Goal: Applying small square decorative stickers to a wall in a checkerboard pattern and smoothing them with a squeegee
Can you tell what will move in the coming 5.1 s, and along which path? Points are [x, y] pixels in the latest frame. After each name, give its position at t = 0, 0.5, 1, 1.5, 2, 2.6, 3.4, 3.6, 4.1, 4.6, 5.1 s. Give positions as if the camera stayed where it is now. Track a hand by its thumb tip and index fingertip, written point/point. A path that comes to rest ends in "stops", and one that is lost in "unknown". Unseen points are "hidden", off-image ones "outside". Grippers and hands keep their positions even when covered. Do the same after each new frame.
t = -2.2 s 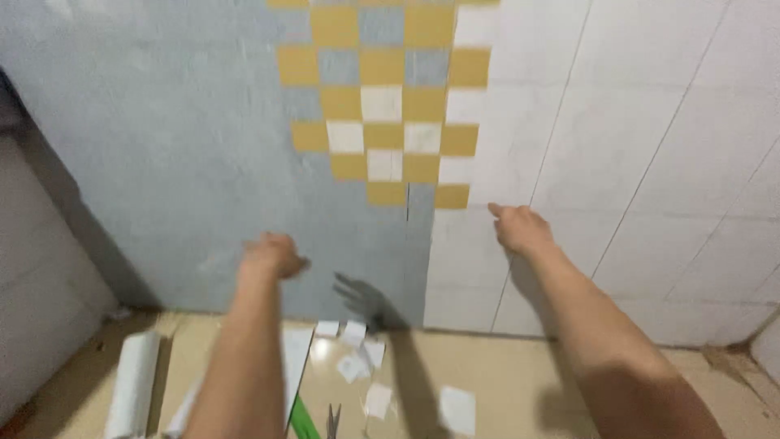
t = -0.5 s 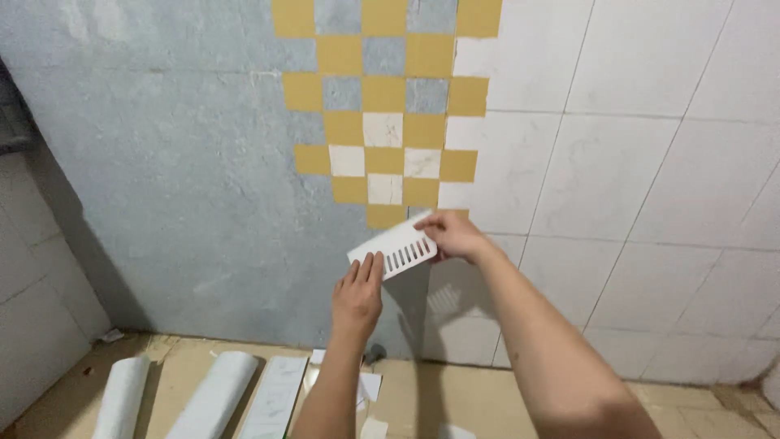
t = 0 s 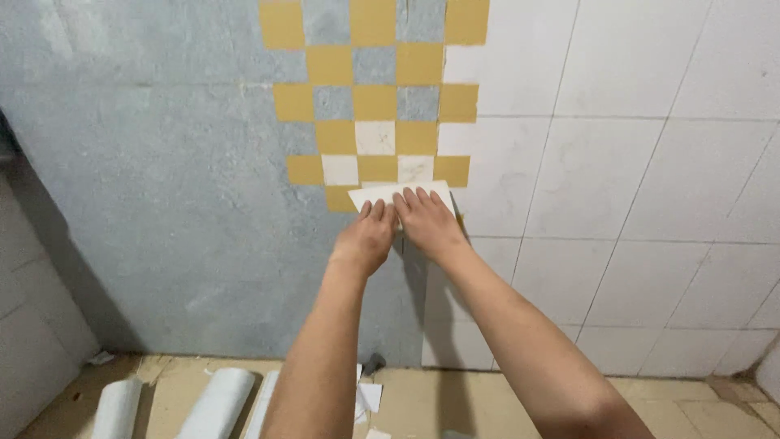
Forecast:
white slotted plastic squeegee: [402, 206] [424, 188] [440, 188] [429, 184] [421, 179] [419, 180] [427, 190] [424, 194] [418, 188] [419, 189] [413, 185]
left hand: [383, 232]/[389, 210] [230, 252]/[217, 237] [334, 219]/[330, 197] [394, 220]/[403, 179] [401, 194]/[402, 168] [397, 188]/[400, 167] [398, 194]/[400, 174] [395, 198]/[398, 177] [394, 192]/[399, 170] [394, 200]/[398, 178] [389, 192]/[394, 170]
right hand: [406, 215]/[397, 197] [426, 204]/[415, 181] [439, 201]/[429, 183] [431, 195]/[417, 176] [422, 193]/[414, 170] [424, 191]/[411, 174] [425, 197]/[411, 183] [424, 200]/[411, 185] [429, 200]/[410, 179] [430, 203]/[412, 185] [422, 195]/[407, 181]

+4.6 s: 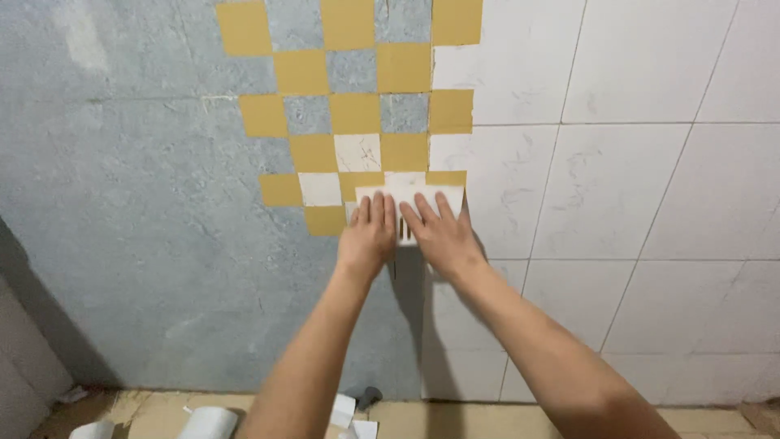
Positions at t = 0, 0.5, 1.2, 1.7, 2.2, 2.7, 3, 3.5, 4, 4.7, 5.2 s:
white slotted plastic squeegee: [411, 216] [404, 212] [408, 237] [407, 205] [407, 206] [406, 225] [413, 214] [327, 190] [323, 165] [397, 216] [397, 213]
left hand: [384, 225]/[388, 201] [378, 217]/[382, 192] [379, 239]/[386, 215] [381, 213]/[387, 188] [379, 217]/[385, 192] [381, 229]/[385, 206] [386, 222]/[390, 197] [349, 224]/[343, 227] [332, 196]/[329, 207] [386, 222]/[394, 205] [374, 215]/[395, 201]
right hand: [424, 230]/[403, 209] [415, 220]/[397, 204] [421, 246]/[400, 224] [425, 221]/[404, 197] [423, 225]/[401, 201] [426, 239]/[401, 213] [432, 231]/[408, 207] [427, 189]/[460, 125] [419, 181]/[435, 130] [459, 160]/[452, 137] [459, 158]/[451, 137]

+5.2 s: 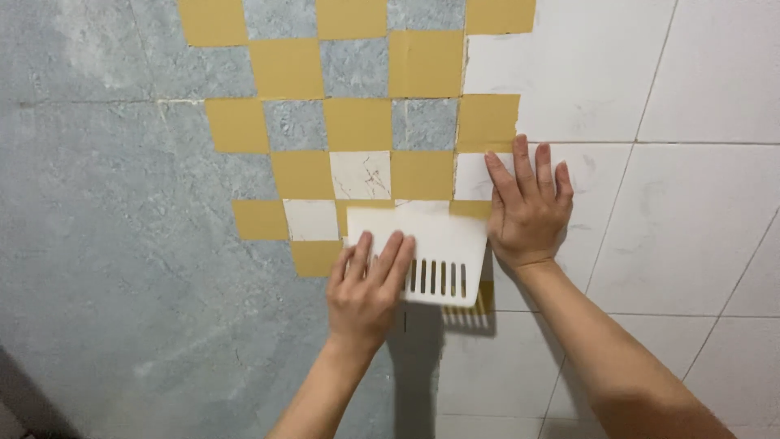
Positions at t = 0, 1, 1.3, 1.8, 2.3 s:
white slotted plastic squeegee: [416, 256] [438, 268] [434, 265] [429, 268] [429, 262]
left hand: [385, 257]/[414, 241] [399, 278]/[430, 253] [402, 275]/[431, 247] [391, 282]/[424, 251] [394, 279]/[420, 244]
right hand: [496, 183]/[487, 155] [471, 306]/[437, 242] [461, 293]/[437, 241] [467, 291]/[435, 246] [464, 283]/[434, 239]

